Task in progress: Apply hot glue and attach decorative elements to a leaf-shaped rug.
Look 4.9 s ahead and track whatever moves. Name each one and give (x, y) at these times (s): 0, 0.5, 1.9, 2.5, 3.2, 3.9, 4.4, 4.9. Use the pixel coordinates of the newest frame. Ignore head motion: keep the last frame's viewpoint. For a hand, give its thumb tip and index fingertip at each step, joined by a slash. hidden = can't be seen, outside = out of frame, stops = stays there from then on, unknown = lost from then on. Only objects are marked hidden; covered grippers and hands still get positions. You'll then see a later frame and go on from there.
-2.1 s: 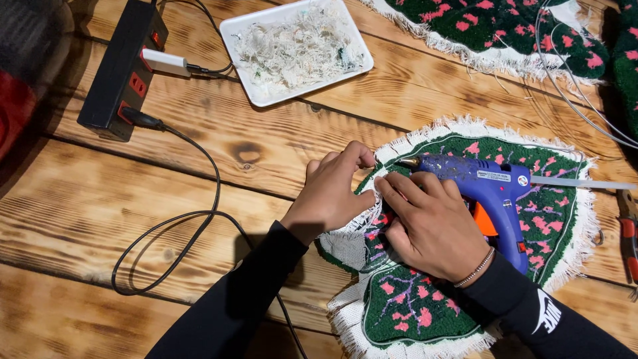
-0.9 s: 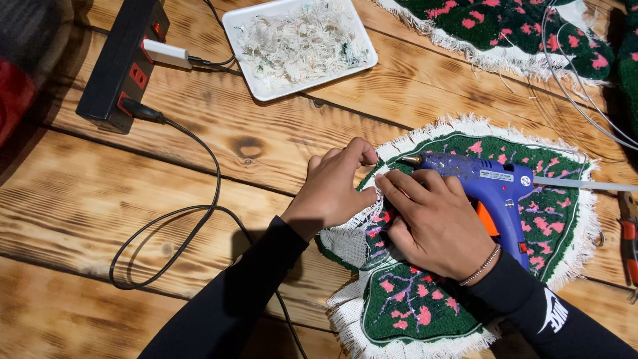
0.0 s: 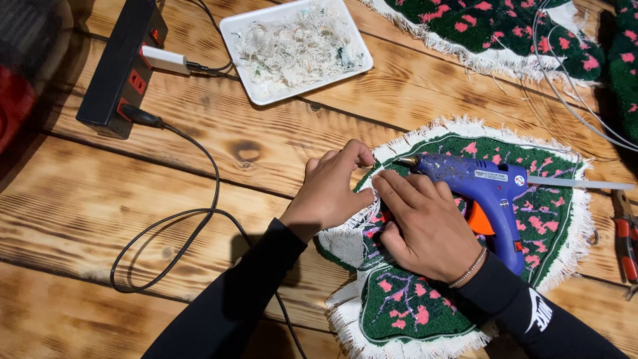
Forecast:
left hand: (373, 197)/(369, 162) (372, 197)/(368, 162) (377, 195)/(374, 161) (404, 196)/(416, 174) (402, 170)/(408, 168) (408, 181)/(419, 182) (418, 187)/(415, 181) (337, 53)/(321, 65)
right hand: (391, 228)/(380, 179) (389, 221)/(381, 176) (392, 216)/(390, 173) (437, 224)/(412, 179) (434, 231)/(417, 174) (438, 233)/(419, 186) (440, 228)/(417, 182) (456, 209)/(439, 150)

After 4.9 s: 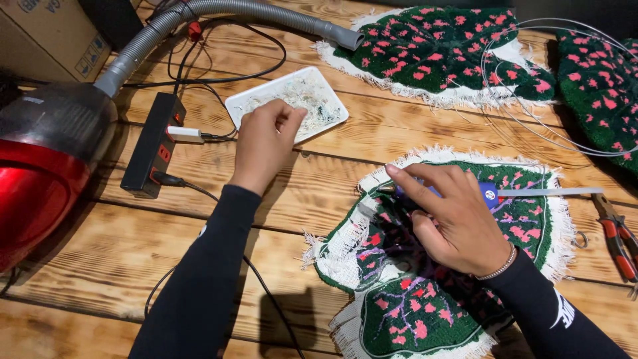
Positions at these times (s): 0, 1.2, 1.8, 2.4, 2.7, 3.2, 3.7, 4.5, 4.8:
blue hot glue gun: (478, 194) (478, 194) (478, 194) (478, 194) (457, 208) (478, 203) (461, 199) (450, 197) (447, 197)
white tray of yarn scraps: (294, 103) (294, 103) (283, 105) (311, 131) stops
left hand: (303, 112)/(293, 122) (364, 177)/(360, 184) (298, 144)/(295, 142) (343, 168)/(337, 167) (363, 177)/(352, 185) (360, 180)/(358, 183) stops
right hand: (420, 220)/(391, 173) (486, 201)/(487, 215) (320, 101)/(329, 105) (493, 199)/(502, 204) (478, 246)/(482, 219) (502, 241)/(488, 221) (482, 226)/(468, 205) (477, 224)/(471, 208) (476, 226)/(473, 208)

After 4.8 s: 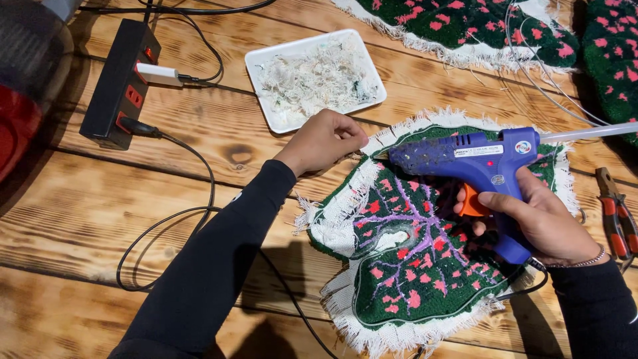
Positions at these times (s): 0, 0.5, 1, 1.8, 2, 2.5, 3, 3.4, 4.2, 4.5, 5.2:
blue hot glue gun: (477, 165) (472, 165) (470, 164) (477, 163) (479, 163) (480, 163) (482, 164) (480, 165) (486, 163) (485, 163) (456, 163)
left hand: (365, 141)/(361, 146) (370, 145)/(365, 148) (371, 144)/(368, 146) (371, 143)/(368, 147) (371, 143)/(368, 147) (371, 144)/(368, 147) (371, 144)/(368, 147) (370, 144)/(368, 148) (369, 141)/(366, 147) (370, 140)/(367, 144) (378, 149)/(371, 150)
right hand: (485, 199)/(482, 180) (481, 199)/(482, 176) (481, 197)/(483, 169) (485, 197)/(489, 171) (486, 197)/(489, 170) (486, 199)/(488, 168) (486, 201)/(489, 173) (484, 200)/(487, 169) (495, 193)/(482, 172) (493, 193)/(483, 174) (437, 168)/(446, 139)

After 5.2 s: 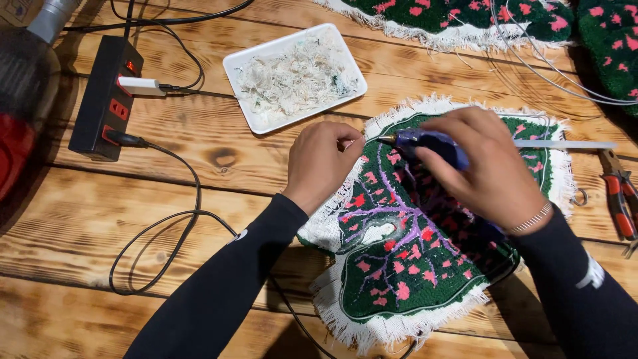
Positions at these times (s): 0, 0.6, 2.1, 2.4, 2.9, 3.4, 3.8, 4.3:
blue hot glue gun: (444, 152) (463, 150) stops
left hand: (363, 142)/(357, 143) (361, 168)/(354, 148) (352, 147)/(350, 148) (354, 140)/(353, 145) (356, 139)/(354, 143) (355, 140)/(354, 141) (354, 140)/(354, 141) (355, 132)/(352, 135)
right hand: (421, 157)/(428, 128) (369, 161)/(363, 150) (368, 191)/(360, 157) (366, 197)/(359, 157) (365, 199)/(360, 154) stops

